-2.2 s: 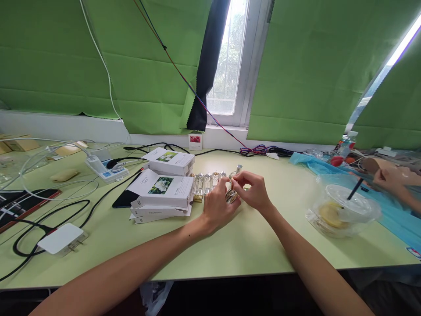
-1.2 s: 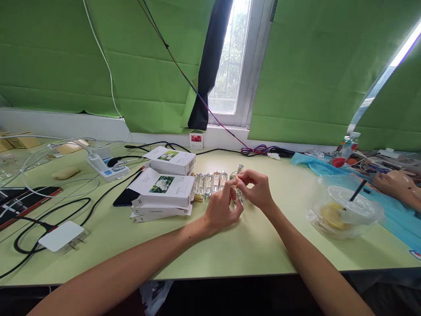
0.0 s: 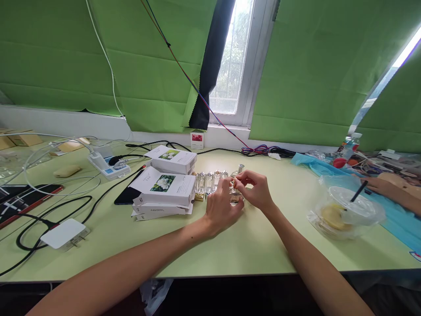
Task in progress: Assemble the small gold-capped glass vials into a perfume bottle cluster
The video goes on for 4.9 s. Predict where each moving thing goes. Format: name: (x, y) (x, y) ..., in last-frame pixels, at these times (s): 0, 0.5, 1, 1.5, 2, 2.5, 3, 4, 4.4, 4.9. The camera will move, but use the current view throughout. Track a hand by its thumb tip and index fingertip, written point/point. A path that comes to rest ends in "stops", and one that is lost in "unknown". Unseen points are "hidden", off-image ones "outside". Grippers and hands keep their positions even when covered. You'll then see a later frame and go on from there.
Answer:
left hand: (239, 198)/(234, 183) (238, 197)/(232, 183) (236, 197)/(232, 184) (236, 197)/(232, 186) (235, 197)/(232, 190) (238, 195)/(232, 185) (231, 193)/(232, 185) (235, 197)/(234, 182) (236, 196)/(234, 182) (238, 193)/(233, 183)
right hand: (235, 181)/(237, 184) (234, 182)/(236, 185) (234, 182)/(237, 185) (231, 182)/(236, 185) (230, 182)/(236, 184) (230, 184)/(231, 183) stops

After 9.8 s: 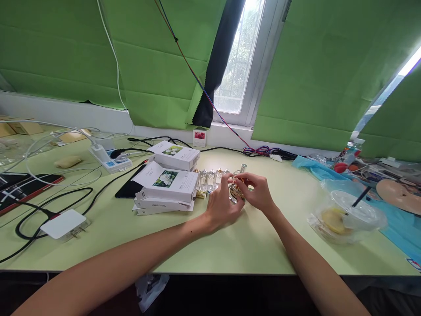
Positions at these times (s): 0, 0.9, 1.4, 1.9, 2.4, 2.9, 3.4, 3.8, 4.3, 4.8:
left hand: (239, 198)/(234, 177) (240, 195)/(235, 186) (239, 194)/(236, 190) stops
right hand: (237, 181)/(234, 181) (234, 181)/(233, 181) (231, 182)/(237, 184) (230, 182)/(242, 186) (237, 181)/(234, 178) (235, 181)/(242, 182) (232, 182)/(245, 183) (232, 182)/(245, 184) (237, 177)/(241, 185) (248, 170)/(243, 180)

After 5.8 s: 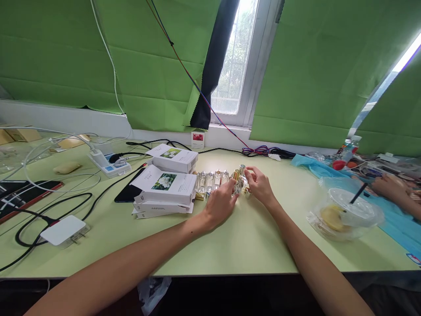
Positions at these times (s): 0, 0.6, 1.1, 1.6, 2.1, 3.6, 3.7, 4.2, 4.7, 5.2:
clear glass perfume bottle: (235, 186) (239, 179) (239, 180) (237, 177) stops
clear glass perfume bottle: (224, 178) (224, 178) (224, 178) (224, 178) (224, 178) (226, 187) (226, 187) (228, 184) (225, 182) (225, 182)
small metal spray pump: hidden hidden hidden hidden (221, 199) hidden hidden hidden hidden (230, 199)
left hand: (235, 195)/(236, 187) (233, 196)/(237, 194) (237, 203)/(238, 207) (238, 203)/(239, 205) (245, 218)/(243, 221) (244, 210)/(242, 214) (242, 202)/(242, 205) (226, 184)/(229, 179) (222, 176)/(229, 181) (223, 176)/(229, 182)
right hand: (243, 169)/(242, 171) (233, 181)/(242, 165) (234, 185)/(243, 164) (235, 180)/(245, 164) (229, 183)/(227, 167) (230, 181)/(232, 177) (232, 178)/(233, 178) (246, 168)/(244, 178) (229, 200)/(226, 206) (232, 204)/(225, 205)

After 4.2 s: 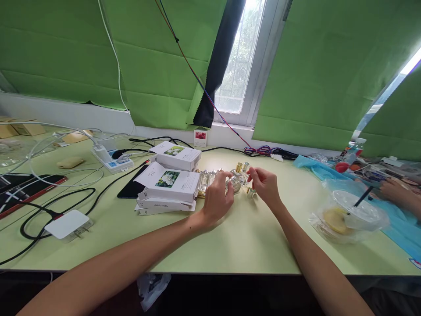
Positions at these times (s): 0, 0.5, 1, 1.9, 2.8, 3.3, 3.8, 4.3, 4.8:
small metal spray pump: hidden hidden (232, 198) (232, 197) (241, 173) (237, 173) (234, 173) stops
left hand: (229, 183)/(232, 178) (225, 174)/(232, 180) (226, 175)/(232, 181) (230, 179)/(233, 181) (232, 180)/(235, 182) (233, 182)/(235, 182) (234, 183)/(235, 181) stops
right hand: (249, 168)/(247, 178) (231, 199)/(229, 205) (234, 203)/(227, 204) (233, 202)/(232, 205) (241, 173)/(242, 174) (239, 175)/(235, 174) (238, 176)/(232, 174) stops

